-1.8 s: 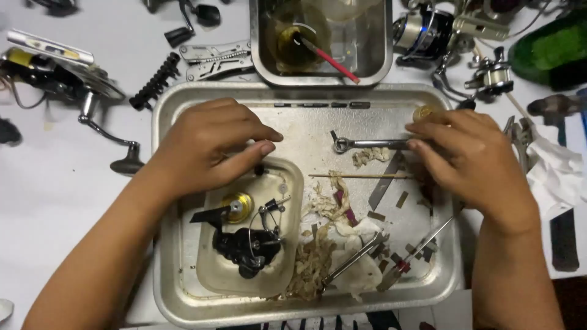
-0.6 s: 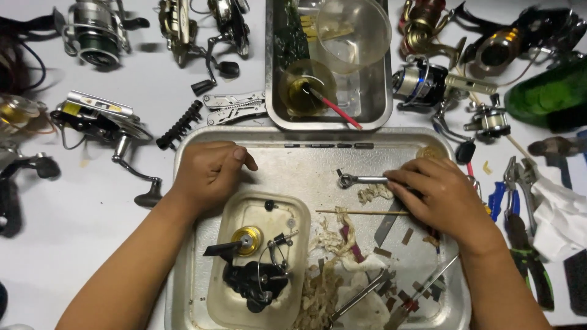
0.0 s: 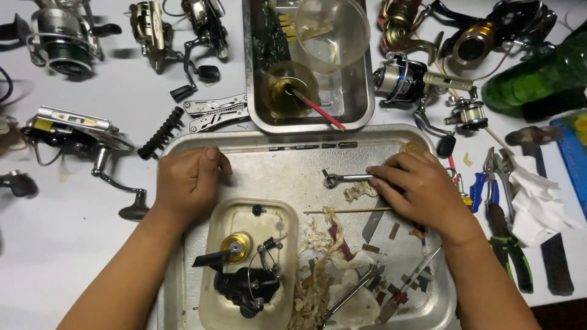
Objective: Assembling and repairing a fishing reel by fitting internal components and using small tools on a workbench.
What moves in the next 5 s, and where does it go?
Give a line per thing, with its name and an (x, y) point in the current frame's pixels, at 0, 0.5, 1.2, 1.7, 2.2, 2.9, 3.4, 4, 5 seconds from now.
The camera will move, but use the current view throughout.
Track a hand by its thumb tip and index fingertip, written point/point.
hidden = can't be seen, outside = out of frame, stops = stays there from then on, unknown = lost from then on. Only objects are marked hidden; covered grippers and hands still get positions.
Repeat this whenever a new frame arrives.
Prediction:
black fishing reel body: (240, 283) (240, 283) (240, 283) (240, 283) (240, 283) (240, 283) (250, 288) (245, 292) (267, 107)
left hand: (210, 147)/(228, 176) (223, 151)/(236, 174) (224, 154)/(238, 178) (223, 153)/(236, 175) (228, 155)/(240, 177) (231, 277)/(229, 254) (252, 299)/(222, 291) (234, 313)/(225, 295) (232, 91)/(261, 81)
right hand: (372, 181)/(370, 173) (372, 181)/(370, 169) (372, 182)/(370, 168) (372, 182)/(370, 170) (372, 181)/(374, 172) (364, 203)/(363, 192) (247, 263)/(241, 254) (259, 223)/(260, 212) (275, 225)/(268, 214)

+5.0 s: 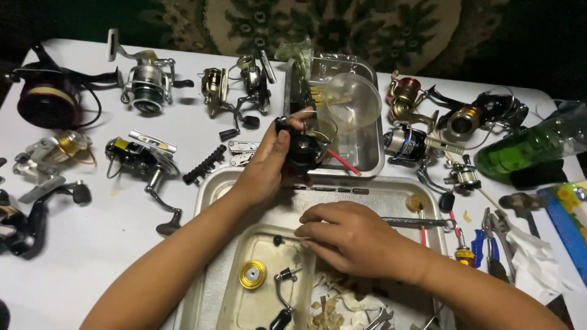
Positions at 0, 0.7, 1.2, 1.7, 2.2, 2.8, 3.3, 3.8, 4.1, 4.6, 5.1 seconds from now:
black fishing reel body: (303, 149) (288, 169) (282, 166) (281, 169) (288, 171) (293, 184) stops
small white plastic gear: hidden hidden hidden hidden hidden (318, 178) (348, 165) (329, 173) (320, 174) (318, 180) (318, 182)
left hand: (287, 132)/(305, 129) (311, 194)/(291, 154) (304, 189)/(284, 152) (304, 192)/(288, 154) (307, 198)/(293, 159) (307, 212)/(303, 166) (309, 211)/(306, 168) (306, 207)/(303, 164) (307, 204)/(303, 161) (307, 208)/(305, 163) (308, 211)/(306, 164)
right hand: (304, 242)/(298, 233) (298, 254)/(295, 248) (301, 243)/(299, 236) (312, 265)/(303, 264) (314, 226)/(307, 224) (318, 186)/(325, 181) (357, 165)/(346, 153) (332, 178)/(332, 165) (320, 188)/(319, 167) (318, 187)/(316, 172) (318, 193)/(316, 174)

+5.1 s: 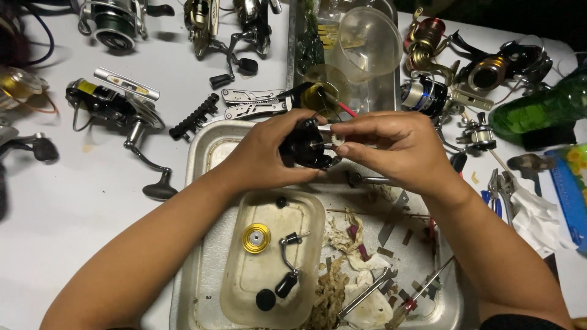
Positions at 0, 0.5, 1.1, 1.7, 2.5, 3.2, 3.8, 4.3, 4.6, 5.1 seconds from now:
black fishing reel body: (305, 144) (306, 146) (304, 140) (303, 136) (297, 129) (296, 121) (300, 128) (300, 137) (300, 135) (293, 122)
small white plastic gear: (338, 139) (339, 140) (324, 140) (322, 132) (314, 126) (312, 110) (318, 120) (314, 136) (314, 132) (309, 111)
small dark washer: hidden hidden hidden hidden hidden (329, 183) (353, 128) (346, 136) stops
left hand: (321, 173)/(322, 117) (320, 172)/(324, 119) (318, 167)/(318, 117) (321, 162)/(311, 108) (322, 157)/(312, 109) (321, 147)/(298, 87) (320, 163)/(307, 96) (318, 163)/(312, 122) (318, 161)/(310, 120) (319, 148)/(302, 101)
right hand: (337, 152)/(336, 130) (336, 150)/(338, 131) (338, 153)/(350, 131) (296, 258)/(320, 256) (310, 245)/(314, 247) (333, 187)/(329, 184) (354, 131)/(356, 131) (351, 140)/(350, 134) (351, 143)/(347, 142) (353, 138)/(348, 137)

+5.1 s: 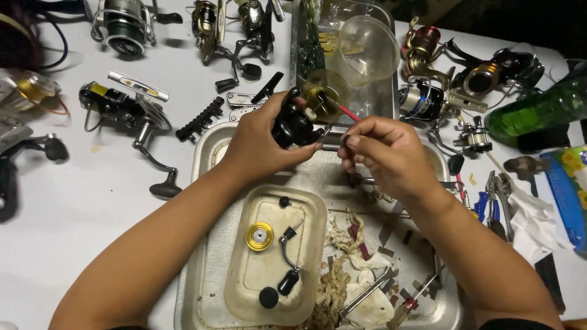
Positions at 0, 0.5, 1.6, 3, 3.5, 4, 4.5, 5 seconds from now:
black fishing reel body: (294, 124) (292, 117) (303, 136) (301, 135) (300, 133) (298, 132) (296, 129) (314, 146)
small white plastic gear: (310, 114) (304, 107) (320, 130) (320, 130) (335, 123) (351, 116) (376, 136) (391, 138)
small dark washer: (345, 140) (368, 122) hidden hidden hidden hidden hidden (384, 160)
left hand: (319, 148)/(304, 104) (315, 140)/(297, 97) (318, 162)/(312, 113) (321, 162)/(309, 111) unknown
right hand: (352, 139)/(347, 138) (378, 117)/(363, 124) (341, 125)/(338, 113) (341, 149)/(346, 134) unknown

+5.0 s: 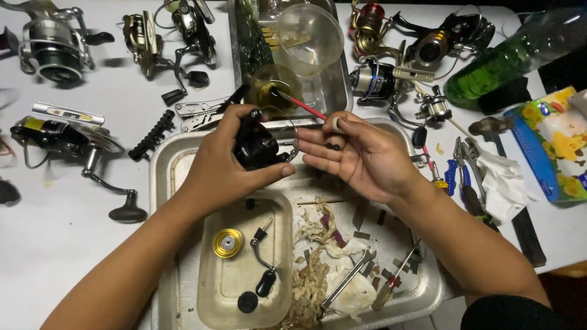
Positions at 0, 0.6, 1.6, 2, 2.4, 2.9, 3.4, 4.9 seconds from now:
black fishing reel body: (258, 144) (261, 152) (256, 164) (251, 156) (250, 155) (249, 155) (247, 155) (248, 138)
small white plastic gear: (337, 123) (346, 114) (283, 148) (260, 129) (258, 125) (258, 125) (262, 126) (280, 119)
small dark washer: (334, 146) (340, 137) hidden hidden hidden (324, 130) hidden hidden
left hand: (290, 169)/(267, 115) (282, 165)/(268, 142) (284, 156)/(283, 143) (266, 136)/(266, 128) (264, 132)/(263, 128) (260, 132)/(262, 127) (262, 133)/(265, 128) (272, 156)/(265, 109)
right hand: (341, 121)/(326, 128) (348, 113)/(338, 119) (288, 150)/(286, 152) (331, 136)/(304, 109) (321, 140)/(306, 109) (322, 136)/(306, 109) (319, 127)/(299, 120) (281, 127)/(282, 121)

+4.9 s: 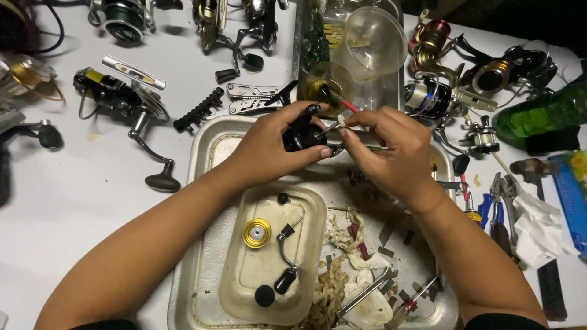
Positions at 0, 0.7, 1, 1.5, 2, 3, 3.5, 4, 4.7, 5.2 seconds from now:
black fishing reel body: (304, 132) (306, 134) (311, 137) (312, 143) (299, 126) (303, 131) (303, 131) (302, 131) (320, 135) (314, 134)
small white plastic gear: (341, 120) (340, 127) (345, 134) (331, 145) (318, 122) (322, 130) (321, 130) (321, 130) hidden hidden
small dark washer: hidden hidden hidden hidden (368, 116) (365, 119) (363, 121) (360, 123) (355, 126) hidden
left hand: (325, 155)/(327, 107) (324, 155)/(322, 107) (327, 159)/(328, 113) (328, 163)/(332, 118) (317, 144)/(315, 98) (318, 148)/(321, 105) (320, 148)/(321, 104) (318, 150)/(319, 107) (326, 153)/(327, 111) (329, 149)/(325, 110)
right hand: (340, 128)/(343, 123) (338, 135)/(341, 131) (342, 147)/(348, 122) (335, 152)/(334, 133) (372, 121)/(354, 96) (363, 117)/(355, 111) (371, 133)/(351, 98) (366, 117)/(356, 107) (368, 114)/(363, 111) (356, 118)/(352, 117)

